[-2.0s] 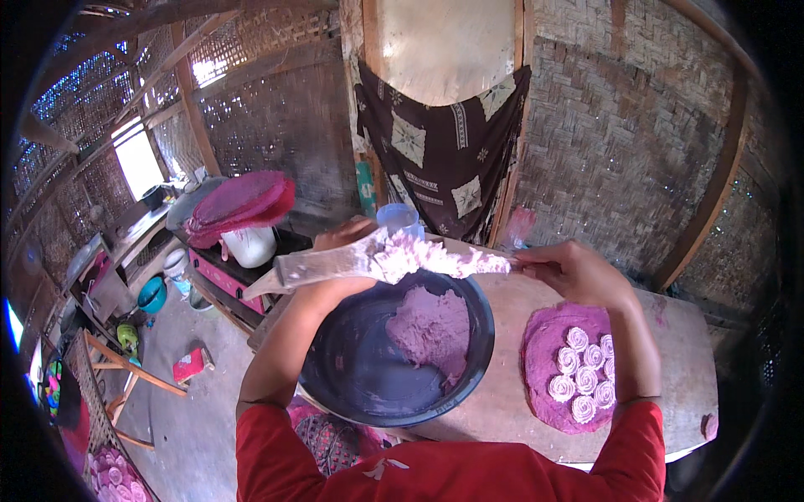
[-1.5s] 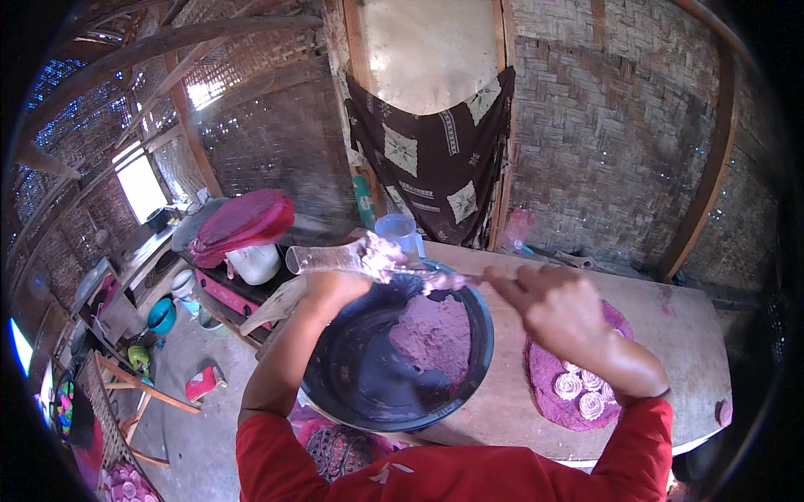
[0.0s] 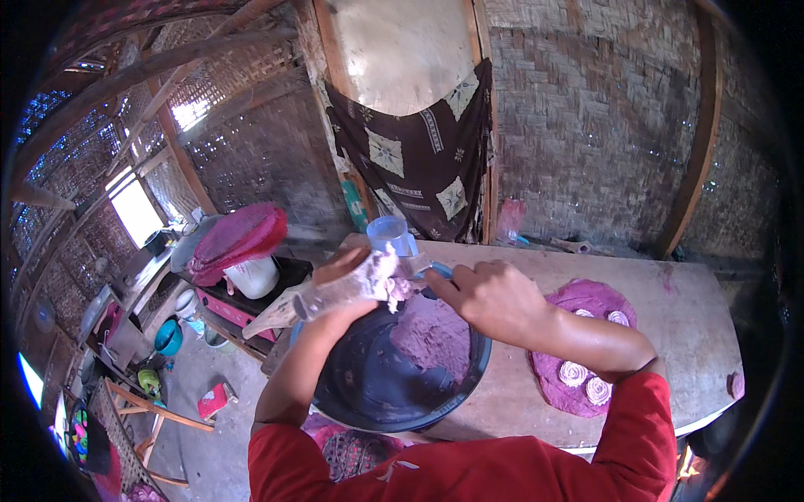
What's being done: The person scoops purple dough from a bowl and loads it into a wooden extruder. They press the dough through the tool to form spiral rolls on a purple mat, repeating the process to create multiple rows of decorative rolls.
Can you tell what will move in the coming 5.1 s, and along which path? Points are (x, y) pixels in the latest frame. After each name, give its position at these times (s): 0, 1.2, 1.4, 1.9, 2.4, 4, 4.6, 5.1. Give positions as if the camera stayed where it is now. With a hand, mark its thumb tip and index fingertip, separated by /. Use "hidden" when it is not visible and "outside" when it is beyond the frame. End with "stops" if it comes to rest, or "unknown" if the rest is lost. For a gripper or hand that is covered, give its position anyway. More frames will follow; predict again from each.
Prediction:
wooden extruder handle with orange metal barrel: (367, 284) (270, 245) (212, 269) (416, 370) (584, 405) hidden hidden (668, 343)
wooden plunger handle with white piston: (276, 314) (239, 321) (294, 309) (569, 325) (616, 367) hidden hidden (701, 320)
wooden-handled dough knife: (417, 280) (445, 305) (490, 296) stops
purple mesh mat with spiral dough rolls: (588, 358) (588, 358) (588, 358) (588, 358) (588, 358) (548, 334) (584, 338) (584, 338)
stack of purple and red mesh mats: (550, 370) (550, 370) (550, 370) (550, 370) (550, 370) (501, 355) (602, 383) (602, 383)
left hand: (383, 273)/(371, 256) (287, 237)/(274, 229) (225, 274)/(225, 259) (436, 351)/(425, 336) (615, 418)/(616, 392) (514, 359)/(510, 362) (666, 346)/(660, 320) (674, 259)/(685, 247)
right hand: (468, 289)/(438, 267) (463, 299)/(454, 288) (452, 303)/(433, 285) (591, 319)/(531, 326) (634, 411)/(629, 341) unknown

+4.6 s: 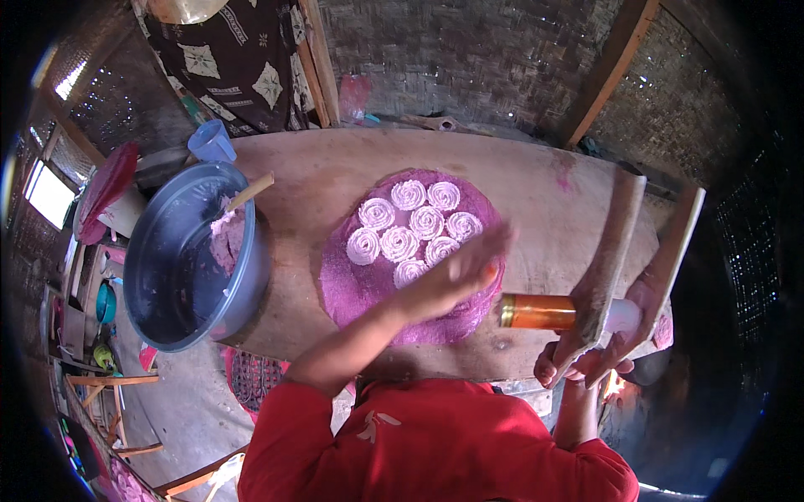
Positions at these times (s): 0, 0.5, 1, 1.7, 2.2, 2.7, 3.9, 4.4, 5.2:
wooden extruder handle with orange metal barrel: hidden (514, 271) (469, 269) (470, 272) (463, 259) (464, 260) (491, 237) (503, 229) (521, 233)
wooden plunger handle with white piston: hidden (581, 248) (489, 240) (495, 246) (488, 239) (491, 243) (508, 220) (522, 211) (541, 217)
left hand: (496, 278)/(507, 229) (508, 131)/(551, 120) (397, 180)/(418, 171) (387, 170)/(416, 170) (387, 162)/(432, 164) (429, 260)/(431, 257) (427, 153)/(442, 157) (422, 136)/(445, 140) (497, 213)/(499, 236)

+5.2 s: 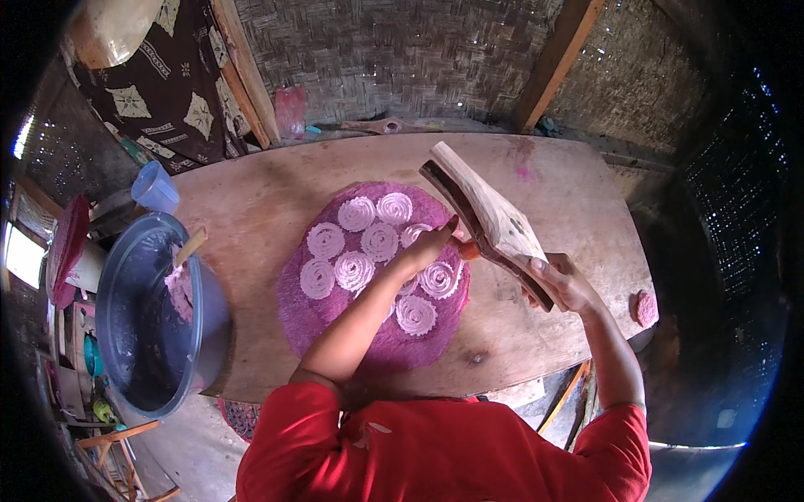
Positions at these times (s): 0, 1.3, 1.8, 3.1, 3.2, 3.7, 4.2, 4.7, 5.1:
wooden extruder handle with orange metal barrel: (482, 243) (331, 299) (322, 305) (347, 306) (343, 304) (361, 301) (364, 295) (462, 252) (544, 238)
wooden plunger handle with white piston: (502, 223) (345, 270) (333, 274) (365, 281) (360, 278) (372, 278) (380, 271) (484, 235) (556, 231)
left hand: (455, 219)/(461, 240) (241, 239)/(260, 236) (223, 250)/(242, 252) (283, 309)/(310, 307) (284, 311)/(306, 307) (305, 318)/(310, 309) (341, 311)/(342, 309) (355, 315)/(341, 301) (322, 301)/(308, 293)
right hand: (535, 260)/(526, 278) (363, 270)/(378, 305) (353, 269)/(390, 305) (397, 283)/(399, 320) (394, 282)/(393, 321) (406, 287)/(405, 323) (416, 283)/(413, 322) (517, 262)/(483, 296) (560, 273)/(569, 277)

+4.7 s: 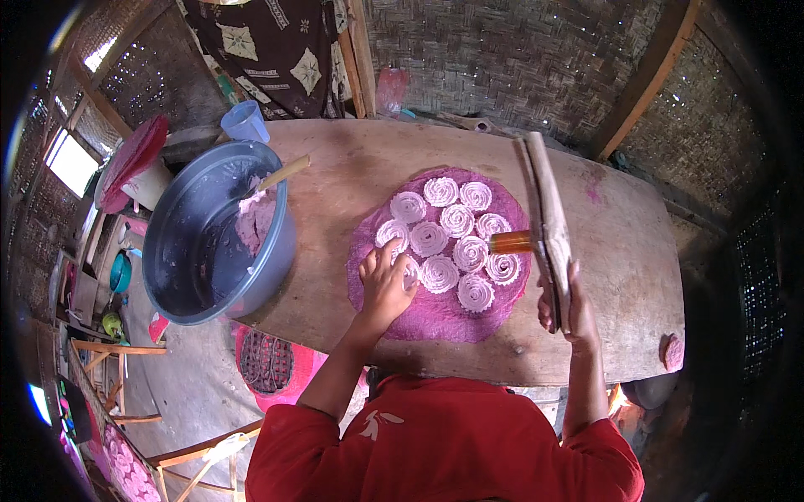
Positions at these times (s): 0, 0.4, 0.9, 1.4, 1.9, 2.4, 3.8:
wooden extruder handle with orange metal barrel: (533, 240) (601, 255) (630, 283) (630, 283) (630, 283) (630, 283) (629, 291)
wooden plunger handle with white piston: (553, 232) (612, 252) (618, 281) (618, 281) (618, 281) (618, 281) (621, 288)
purple mesh mat with spiral dough rolls: (446, 242) (446, 242) (446, 242) (444, 243) (505, 223) (568, 211) (573, 210)
left hand: (416, 282)/(408, 265) (389, 261)/(378, 250) (371, 255)/(366, 252) (378, 262)/(375, 265) (452, 215)/(449, 213) (527, 192)/(524, 195) (484, 300)/(484, 284)
right hand: (578, 262)/(540, 287) (608, 290)/(614, 299) (578, 271)/(582, 266) (509, 236)/(517, 238) (563, 209)/(559, 206) (619, 213)/(619, 212) (621, 302)/(643, 305)

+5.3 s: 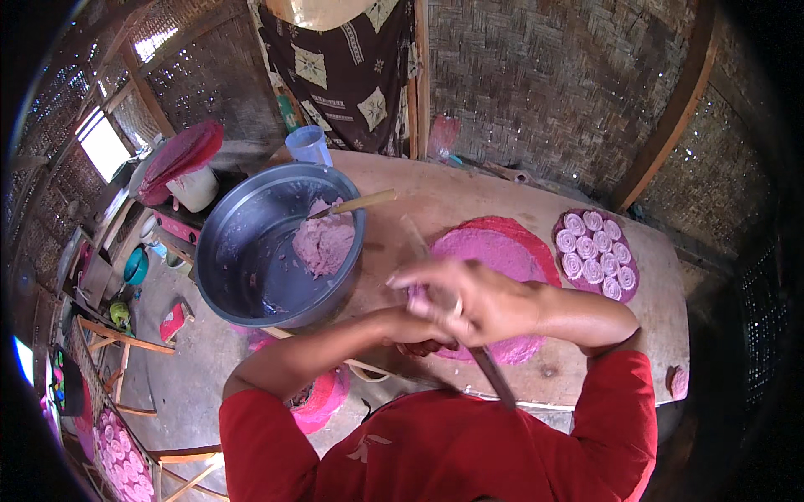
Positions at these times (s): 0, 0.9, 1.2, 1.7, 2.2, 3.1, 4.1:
wooden extruder handle with orange metal barrel: (421, 341) (352, 178) (362, 185) (309, 183) (267, 183) (227, 174) (264, 215)
wooden plunger handle with white piston: (459, 320) (413, 301) (402, 327) (351, 324) (313, 303) (160, 210) (199, 218)
wooden-handled dough knife: (352, 205) (352, 205) (352, 205) (352, 205) (352, 205) (336, 214) (345, 230)
left hand: (451, 341)/(451, 341) (346, 167)/(360, 192) (361, 177)/(377, 196) (309, 174)/(323, 187) (264, 177)/(281, 190) (215, 166)/(205, 154) (262, 198)/(257, 192)
right hand: (423, 318)/(396, 280) (480, 232)/(479, 205) (376, 250)/(381, 206) (322, 236)/(324, 214) (287, 229)/(276, 205) (359, 215)/(359, 210) (359, 219)/(366, 222)

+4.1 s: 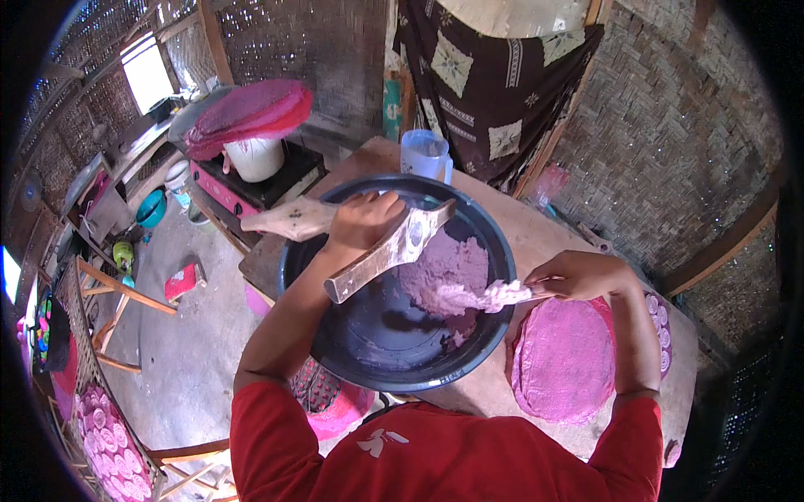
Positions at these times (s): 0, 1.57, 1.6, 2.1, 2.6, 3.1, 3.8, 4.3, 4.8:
wooden extruder handle with orange metal barrel: (402, 245) (425, 184) (430, 186) (391, 157) (418, 203) (413, 208) (227, 169) (491, 323) (566, 395)
wooden plunger handle with white piston: (299, 220) (299, 241) (301, 243) (290, 210) (296, 184) (287, 199) (427, 290) (624, 334) (626, 373)
wooden-handled dough knife: (509, 295) (499, 135) (481, 133) (461, 213) (476, 204) (475, 204) (505, 261) stops
left hand: (399, 219)/(396, 210) (436, 179)/(421, 163) (445, 183)/(429, 166) (397, 154)/(386, 137) (427, 188)/(420, 167) (407, 181)/(402, 174) (243, 164)/(260, 162) (524, 311)/(525, 284) (583, 420)/(597, 393)
right hand: (534, 291)/(526, 289) (526, 241)/(526, 189) (503, 239)/(503, 181) (475, 263)/(473, 233) (514, 249)/(493, 209) (511, 249)/(486, 212) (488, 258)/(399, 286) (640, 354)/(609, 306) (617, 433)/(639, 362)

